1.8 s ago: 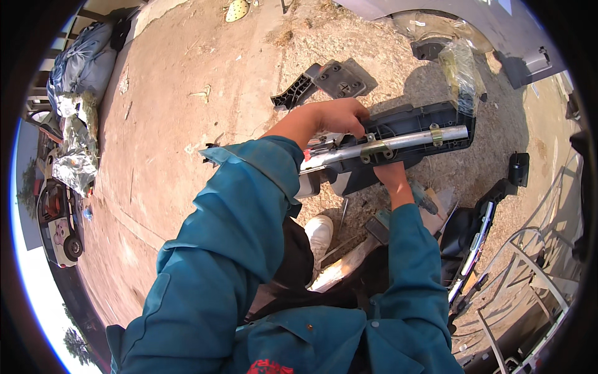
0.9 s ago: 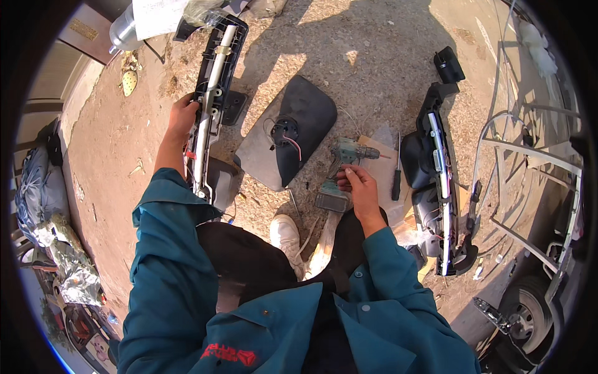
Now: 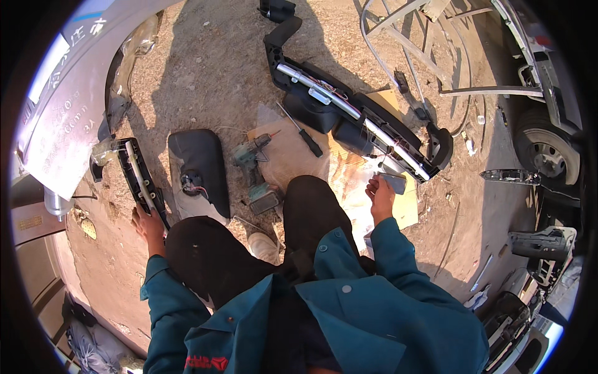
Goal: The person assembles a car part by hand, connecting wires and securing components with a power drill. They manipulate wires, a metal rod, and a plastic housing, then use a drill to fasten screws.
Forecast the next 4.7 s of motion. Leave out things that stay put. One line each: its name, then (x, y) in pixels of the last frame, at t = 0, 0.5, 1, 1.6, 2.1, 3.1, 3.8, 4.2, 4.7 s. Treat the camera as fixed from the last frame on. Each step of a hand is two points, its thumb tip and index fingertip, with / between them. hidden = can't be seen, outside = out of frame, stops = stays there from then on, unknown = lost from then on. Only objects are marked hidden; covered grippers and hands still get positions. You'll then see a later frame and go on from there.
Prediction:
black mirror arm with metal rod and plastic-wrapped end: (152, 205) (149, 222) (151, 217) (148, 200) stops
left hand: (151, 210)/(136, 200) (166, 213)/(148, 204) (191, 215)/(175, 202) (190, 219)/(177, 208) (306, 156)/(307, 144) (362, 144)/(364, 141) (363, 151)/(364, 147) (363, 156)/(360, 150) (353, 154)/(352, 148)
right hand: (379, 176)/(373, 177) (407, 143)/(401, 141) (396, 140)/(396, 128) (390, 148)/(387, 140) (375, 144)/(371, 136) (373, 148)/(369, 141) (374, 150)/(371, 144) (374, 150)/(371, 145) (385, 151)/(384, 145)

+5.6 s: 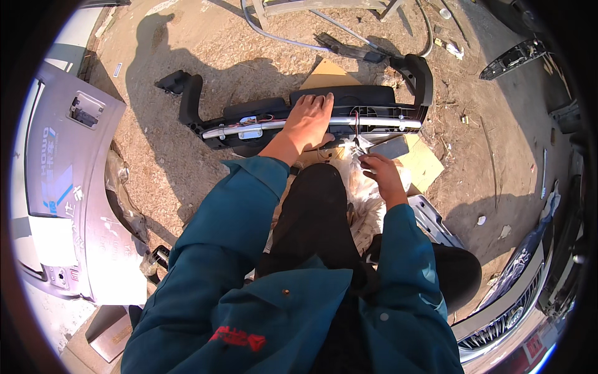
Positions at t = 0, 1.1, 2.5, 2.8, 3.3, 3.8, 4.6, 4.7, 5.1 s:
black mirror arm with metal rod and two curved brackets: (316, 122) (283, 77) (302, 145) (304, 144) (305, 146) (307, 145) (306, 151) stops
left hand: (329, 133)/(329, 94) (301, 97)/(315, 54) (310, 159)/(325, 118) (309, 157)/(325, 114) (312, 159)/(328, 117) (315, 158)/(331, 117) (319, 163)/(329, 124) (328, 161)/(329, 124) (337, 147)/(326, 135)
right hand: (368, 156)/(362, 156) (354, 126)/(349, 135) (362, 121)/(344, 127) (362, 125)/(344, 128) (377, 128)/(355, 126) (370, 128)/(347, 128) (384, 138)/(363, 137) (380, 138)/(359, 138) (362, 132)/(349, 139)

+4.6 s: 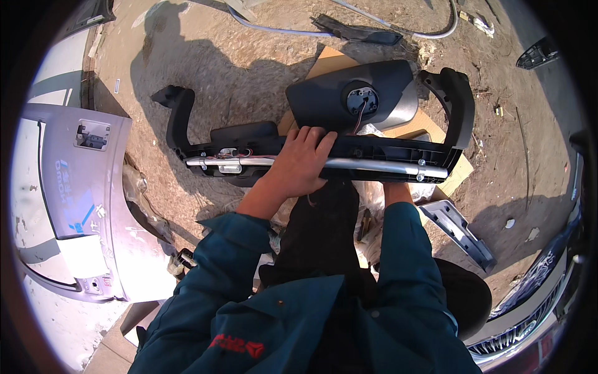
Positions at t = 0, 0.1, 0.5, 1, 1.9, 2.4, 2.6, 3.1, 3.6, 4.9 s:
black mirror arm with metal rod and two curved brackets: (310, 162) (312, 163) (315, 164) (314, 165) (314, 167) (313, 168) (312, 169) (306, 188) (295, 195) (276, 189)
left hand: (324, 177)/(333, 133) (333, 175)/(332, 132) (341, 161)/(331, 145) (340, 167)/(327, 146) (340, 164)/(329, 146) (341, 166)/(335, 146) (340, 171)/(332, 150) (321, 210)/(326, 165) (313, 211)/(315, 175) (246, 266)/(239, 260)
right hand: (403, 140)/(377, 140) (398, 141)/(372, 142) (373, 140)/(358, 149) (371, 147)/(351, 147) (371, 154)/(353, 155) (366, 150)/(359, 152) (357, 151)/(355, 151) (421, 142)/(414, 140) (479, 183)/(452, 175) (517, 255)/(550, 176)

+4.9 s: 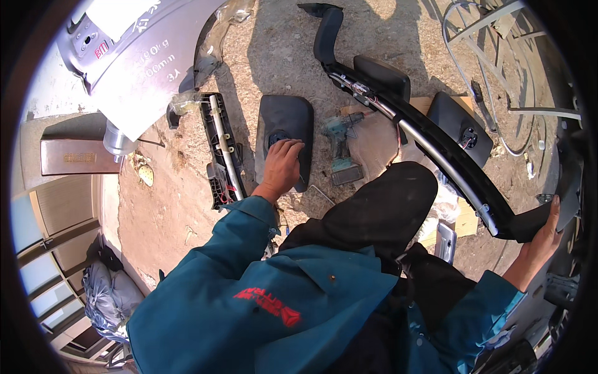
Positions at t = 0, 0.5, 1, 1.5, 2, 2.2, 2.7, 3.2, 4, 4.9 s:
black mirror arm with metal rod and two curved brackets: (411, 123) (409, 123) (424, 133) (440, 158) (471, 160) (471, 156) (468, 155) (442, 145) (423, 135) (425, 142)
dark gray mirror housing with wires: (284, 142) (284, 142) (284, 142) (284, 142) (284, 142) (284, 142) hidden hidden (283, 142) (395, 44)
black mirror housing with wires and white label: (461, 131) (461, 131) (461, 131) (461, 131) (456, 135) (457, 135) (480, 129) (490, 103) stops
left hand: (296, 156)/(302, 144) (279, 150)/(280, 142) (302, 158)/(317, 141) (434, 107)/(433, 98) (438, 119)/(424, 117) (444, 116)/(434, 117) (471, 105)/(465, 104) (466, 51)/(467, 41) (279, 160)/(280, 150) outside/(339, 0)
right hand: (555, 199)/(555, 202) (554, 199)/(556, 200) (553, 199)/(556, 199) (526, 230)/(534, 234) (523, 227)/(526, 229) (523, 223)/(525, 228) (525, 222)/(524, 226) (523, 222)/(522, 222) (527, 220)/(521, 219) (519, 223)/(517, 223)

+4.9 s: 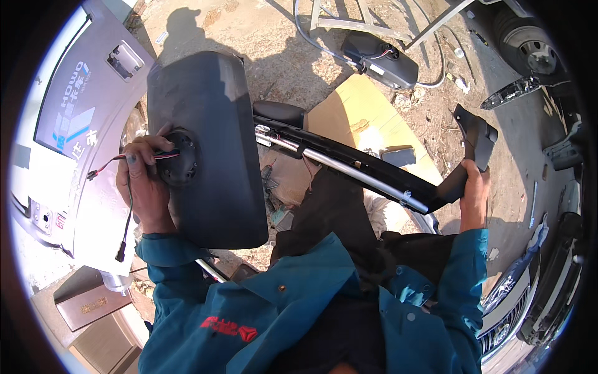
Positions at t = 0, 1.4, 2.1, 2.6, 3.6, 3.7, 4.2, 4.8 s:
black mirror arm with metal rod and two curved brackets: (329, 156) (340, 161) (331, 145) (326, 146) (318, 150) stops
dark gray mirror housing with wires: (206, 151) (362, 125) (367, 125) (369, 123) (359, 130) stops
left hand: (128, 149)/(150, 160) (373, 138)/(365, 131) (364, 136)/(369, 139) (380, 135)/(382, 139) (355, 136)/(356, 141) (355, 137)/(356, 143) (357, 130)/(357, 136) (357, 147)/(354, 152)
right hand: (466, 161)/(467, 159) (457, 164)/(461, 165) (442, 142)/(439, 146) (435, 140)/(432, 146) (427, 153)/(424, 156) stops

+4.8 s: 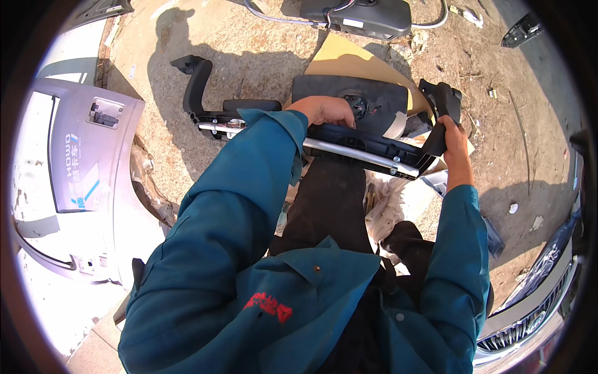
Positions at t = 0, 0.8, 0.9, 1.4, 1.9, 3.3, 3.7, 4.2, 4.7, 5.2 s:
black mirror arm with metal rod and two curved brackets: (311, 137) (315, 139) (316, 140) (316, 140) (302, 134) (300, 133) (300, 134) (299, 135) (297, 138) (295, 138)
left hand: (353, 124)/(353, 129) (353, 128)/(351, 126) (353, 128)/(349, 125) (361, 124)/(350, 125) (350, 150)/(341, 138) (335, 141)/(331, 124) (328, 137)/(339, 121) (323, 140)/(331, 134) (326, 146)/(330, 141) (325, 143)/(328, 141)
right hand: (440, 116)/(438, 120) (441, 114)/(458, 104) (428, 112)/(434, 105) (363, 122)/(357, 118) (355, 127)/(345, 128) (375, 109)/(372, 105) (373, 115)/(360, 111) (361, 117)/(359, 122) (363, 132)/(351, 128) (358, 132)/(348, 131)

